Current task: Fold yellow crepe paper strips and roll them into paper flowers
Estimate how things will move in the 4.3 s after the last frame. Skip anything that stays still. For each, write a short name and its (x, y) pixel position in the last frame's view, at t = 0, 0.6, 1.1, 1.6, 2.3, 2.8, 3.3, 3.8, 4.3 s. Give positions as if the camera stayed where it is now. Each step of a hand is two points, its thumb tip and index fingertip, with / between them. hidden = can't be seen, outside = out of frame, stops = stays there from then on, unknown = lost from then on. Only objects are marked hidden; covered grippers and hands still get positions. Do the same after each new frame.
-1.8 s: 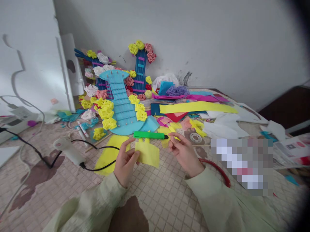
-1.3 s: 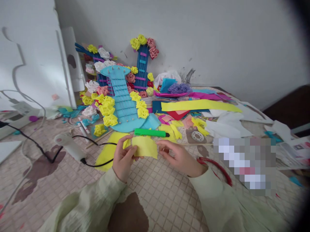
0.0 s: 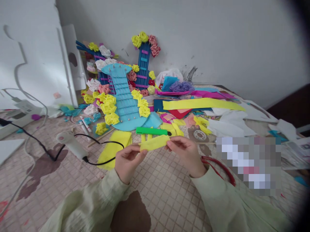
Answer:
small yellow crepe paper strip: (155, 143) (157, 144) (159, 153) (158, 156) (158, 158) (158, 159) (158, 161) (158, 161) (157, 159)
left hand: (147, 151)/(145, 152) (150, 154)/(145, 151) (157, 165)/(164, 154) (157, 162)/(159, 154) (157, 167)/(162, 155) (157, 163)/(161, 155) (158, 167)/(162, 155) (157, 166)/(160, 152) (156, 164)/(158, 148)
right hand: (168, 143)/(168, 142) (170, 140)/(172, 133) (168, 142)/(168, 136) (163, 147)/(161, 141) (162, 148)/(162, 142) (161, 148)/(162, 142) (161, 148)/(162, 142) (163, 146)/(163, 141) (161, 149)/(162, 143)

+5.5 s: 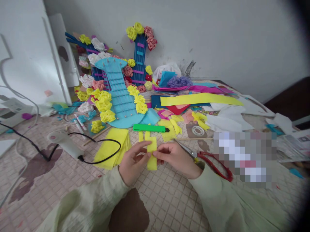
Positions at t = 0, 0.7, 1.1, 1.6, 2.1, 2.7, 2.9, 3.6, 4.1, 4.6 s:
small yellow crepe paper strip: (152, 153) (148, 150) (147, 149) (146, 148) (147, 150) (158, 158) (153, 156) (150, 158) (151, 170) (152, 171)
left hand: (150, 153)/(151, 143) (147, 151)/(146, 140) (147, 151)/(145, 139) (145, 148)/(143, 138) (139, 144)/(140, 135) (155, 165)/(158, 151) (155, 162)/(157, 148) (150, 153)/(154, 153) (153, 153)/(152, 163) (150, 151)/(151, 162)
right hand: (154, 153)/(155, 157) (151, 157)/(154, 164) (150, 158)/(153, 166) (150, 161)/(152, 166) (153, 164)/(158, 170) (164, 154)/(165, 159) (165, 145)/(163, 157) (155, 155)/(160, 159) (155, 152)/(157, 154) (155, 156)/(152, 156)

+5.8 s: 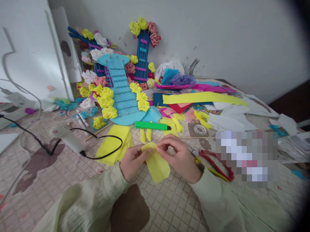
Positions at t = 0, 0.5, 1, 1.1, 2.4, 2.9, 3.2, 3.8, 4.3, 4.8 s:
left hand: (153, 149)/(154, 155) (156, 151)/(155, 153) (157, 154)/(156, 158) (157, 155)/(155, 158) (158, 155)/(154, 161) (157, 155)/(155, 160) (157, 154)/(156, 159) (157, 152)/(156, 158) (153, 152)/(151, 151) (149, 149)/(149, 149)
right hand: (160, 149)/(158, 148) (159, 150)/(154, 150) (157, 149)/(154, 150) (157, 149)/(154, 150) (155, 149)/(153, 150) (156, 150)/(155, 153) stops

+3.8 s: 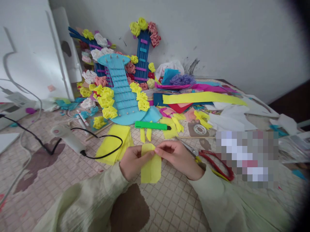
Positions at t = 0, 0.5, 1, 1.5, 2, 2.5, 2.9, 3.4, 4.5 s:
small yellow crepe paper strip: (151, 165) (154, 168) (153, 168) (152, 167) (152, 166) (153, 167) (154, 169) stops
left hand: (157, 152)/(156, 157) (153, 151)/(151, 151) (149, 149)/(149, 149) (152, 147)/(148, 148) (151, 148)/(152, 143) (156, 152)/(153, 145) (157, 153)/(155, 146) stops

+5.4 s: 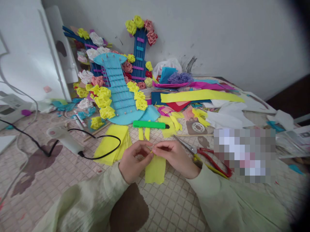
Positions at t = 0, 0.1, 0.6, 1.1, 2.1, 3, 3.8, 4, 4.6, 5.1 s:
small yellow crepe paper strip: (155, 167) (155, 167) (155, 167) (158, 163) (151, 151) (155, 161) (150, 162) stops
left hand: (154, 154)/(153, 146) (153, 154)/(153, 146) (150, 152)/(152, 146) (152, 152)/(152, 144) (149, 149)/(147, 145) (151, 148)/(152, 154) (151, 148)/(151, 155) (153, 150)/(151, 153) (154, 152)/(153, 155) (155, 154)/(154, 157)
right hand: (154, 150)/(151, 153) (154, 150)/(151, 153) (153, 151)/(151, 154) (157, 145)/(156, 149) (158, 147)/(156, 139) (158, 146)/(157, 145) (157, 151)/(153, 150) (157, 151)/(153, 150) (154, 150)/(151, 145) (154, 148)/(151, 149)

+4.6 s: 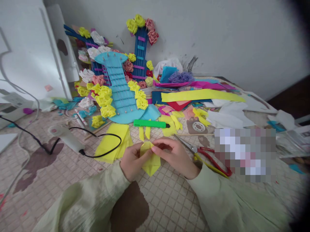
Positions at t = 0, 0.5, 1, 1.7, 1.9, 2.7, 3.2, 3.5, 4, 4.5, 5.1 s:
small yellow crepe paper strip: (151, 160) (150, 160) (150, 160) (150, 160) (149, 160) (152, 162) (152, 161) (154, 161) (157, 161) (158, 164) (160, 163)
left hand: (154, 150)/(153, 153) (155, 153)/(154, 156) (156, 153)/(152, 159) (154, 152)/(150, 159) (154, 151)/(150, 158) (151, 149)/(150, 148) (153, 149)/(152, 145) (153, 150)/(152, 146) (153, 153)/(153, 149) (152, 154)/(155, 152) (155, 154)/(157, 152)
right hand: (154, 148)/(151, 144) (154, 146)/(152, 147) (155, 145)/(154, 146) (155, 147)/(153, 149) (155, 149)/(153, 151) (155, 148)/(154, 150) (154, 148)/(152, 148) (155, 147)/(154, 149) stops

